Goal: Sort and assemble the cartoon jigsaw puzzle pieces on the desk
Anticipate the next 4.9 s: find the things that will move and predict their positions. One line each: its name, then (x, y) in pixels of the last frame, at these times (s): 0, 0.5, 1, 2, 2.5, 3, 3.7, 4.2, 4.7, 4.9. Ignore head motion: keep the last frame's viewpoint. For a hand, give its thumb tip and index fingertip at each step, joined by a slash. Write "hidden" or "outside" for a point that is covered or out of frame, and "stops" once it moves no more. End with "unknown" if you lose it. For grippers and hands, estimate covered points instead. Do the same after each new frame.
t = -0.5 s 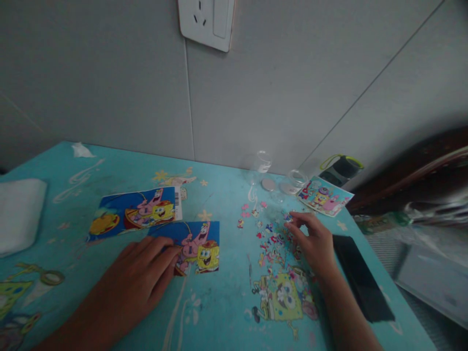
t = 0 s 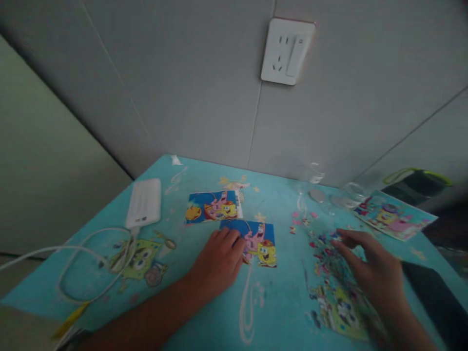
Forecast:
dark blue SpongeBob picture card with barcode: (214, 206) (214, 206) (214, 206) (214, 206) (214, 206) (213, 207) (199, 198) (214, 177) (217, 173) (217, 173)
assembled blue SpongeBob jigsaw: (247, 242) (247, 242) (247, 242) (247, 242) (247, 242) (243, 247) (255, 215) (258, 187) (259, 182) (258, 182)
small single jigsaw piece: (336, 237) (252, 261) (251, 260) (249, 259) hidden hidden hidden hidden hidden hidden
left hand: (240, 252)/(243, 250) (237, 256)/(243, 250) (238, 255)/(243, 250) (240, 256)/(243, 252) (241, 257)/(242, 254) (214, 226)/(222, 213) (206, 218)/(209, 200) (223, 190)/(223, 180) (226, 187)/(227, 177) (227, 186)/(226, 177)
right hand: (328, 244)/(332, 233) (254, 264)/(257, 254) (257, 268)/(250, 263) (255, 268)/(250, 267) (267, 266)/(261, 248) (234, 287)/(231, 252) (240, 237)/(240, 215) (243, 201)/(242, 192) (243, 194)/(245, 182) (245, 190)/(244, 181)

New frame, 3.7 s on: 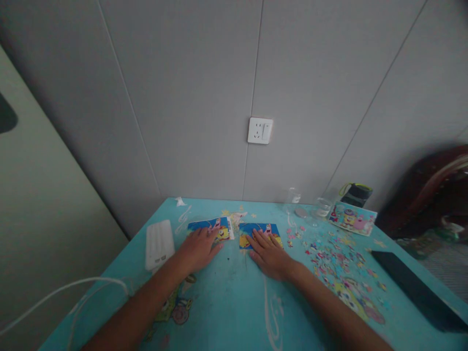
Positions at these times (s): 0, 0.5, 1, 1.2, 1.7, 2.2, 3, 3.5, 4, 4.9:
dark blue SpongeBob picture card with barcode: (211, 229) (219, 211) (221, 207) (221, 207) (219, 211) stops
assembled blue SpongeBob jigsaw: (260, 235) (257, 213) (256, 209) (255, 209) (257, 214) stops
light blue and pink cartoon picture card: (352, 219) (352, 219) (352, 219) (352, 219) (352, 219) (352, 219) (352, 219) (353, 220) (329, 232) (247, 271)
left hand: (221, 243)/(220, 229) (229, 220)/(228, 211) (231, 217)/(230, 208) (232, 216)/(230, 208) (238, 243)/(233, 237) (224, 315)/(218, 324) (224, 312)/(219, 325) (225, 315)/(219, 331) (225, 319)/(214, 340) (253, 295)/(249, 268)
right hand: (252, 254)/(247, 237) (248, 225)/(244, 219) (246, 220)/(245, 211) (247, 216)/(244, 210) (251, 260)/(243, 249) (277, 271)/(268, 272) (281, 267)/(274, 268) (373, 228)/(362, 220) unknown

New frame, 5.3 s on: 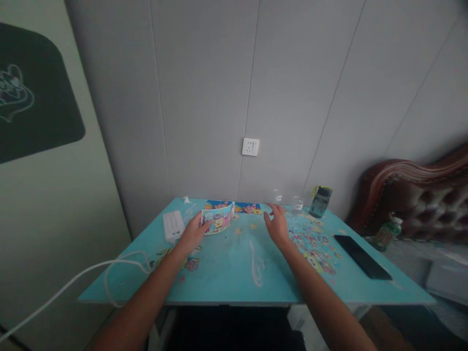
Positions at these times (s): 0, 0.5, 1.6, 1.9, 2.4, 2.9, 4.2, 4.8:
light blue and pink cartoon picture card: (217, 219) (222, 213) (230, 220) (235, 222) stops
clear plastic jar: (298, 204) (298, 202) (252, 203) (237, 204) stops
pile of loose jigsaw pieces: (309, 243) (309, 243) (309, 243) (309, 243) (309, 243) (309, 243) (302, 247) (273, 259)
left hand: (215, 221)/(214, 216) (218, 216)/(217, 212) (220, 217)/(223, 214) (226, 218)/(228, 215) (225, 216)/(224, 213) (231, 239)/(231, 230) (235, 259)/(239, 257) (236, 260)/(241, 256)
right hand: (268, 213)/(268, 203) (296, 201)/(300, 199) (254, 212)/(251, 205) (249, 223)/(249, 219) (250, 219)/(253, 210) (262, 225)/(261, 217) (300, 243)/(303, 235) (259, 261)/(260, 246)

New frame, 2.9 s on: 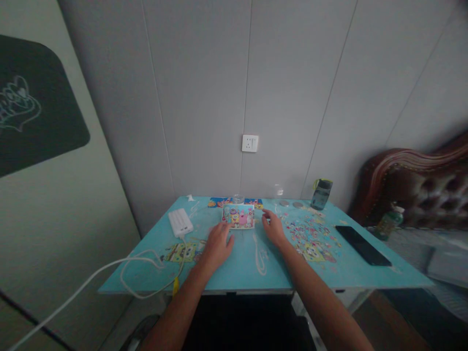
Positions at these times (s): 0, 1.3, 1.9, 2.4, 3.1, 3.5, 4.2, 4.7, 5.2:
pile of loose jigsaw pieces: (304, 232) (304, 238) (277, 250) (266, 250) (260, 247) (260, 248) (262, 249) (255, 256) (257, 258)
left hand: (234, 233)/(233, 224) (239, 251)/(242, 249) (240, 252)/(244, 248) (242, 254)/(245, 246) (242, 255)/(245, 249) (242, 254)/(245, 250) (249, 263)/(252, 247) (252, 268)/(253, 245) (253, 273)/(253, 246)
right hand: (264, 218)/(262, 211) (300, 234)/(304, 227) (262, 252)/(263, 238) (271, 233)/(272, 225) (280, 215)/(285, 210) (275, 218)/(279, 211) (266, 227)/(265, 218) (261, 246)/(256, 235) (255, 244)/(252, 233)

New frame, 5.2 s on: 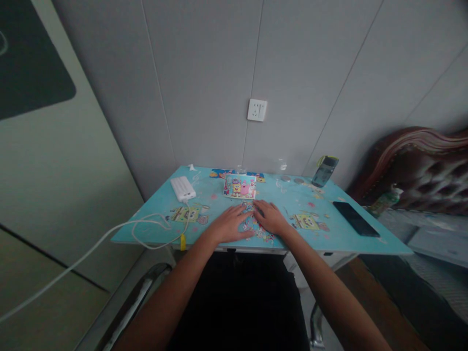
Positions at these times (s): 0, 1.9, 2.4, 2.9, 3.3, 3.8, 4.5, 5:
light blue and pink cartoon picture card: (240, 186) hidden (230, 176) (212, 161) (231, 170) (246, 185) (245, 181) (245, 181)
right hand: (255, 212)/(253, 202) (242, 172)/(245, 161) (245, 168)/(249, 159) (242, 170)/(247, 159) (254, 170)/(254, 159) (259, 182)/(259, 175) (324, 216)/(322, 216) (326, 218)/(325, 216)

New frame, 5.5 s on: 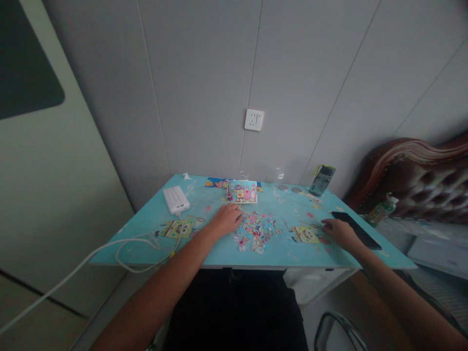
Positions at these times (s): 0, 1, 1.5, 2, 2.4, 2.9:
small yellow jigsaw piece: (323, 225) (240, 201) (241, 204) (242, 204) (238, 201) (238, 200)
left hand: (244, 220)/(243, 213) (245, 211)/(243, 204) (244, 210)/(243, 204) (244, 209)/(243, 203) (241, 206)/(239, 199) (242, 207)/(241, 200)
right hand: (326, 229)/(321, 224) (243, 204)/(240, 201) (244, 208)/(242, 206) (246, 206)/(245, 205) (254, 208)/(252, 206) (248, 222)/(248, 220)

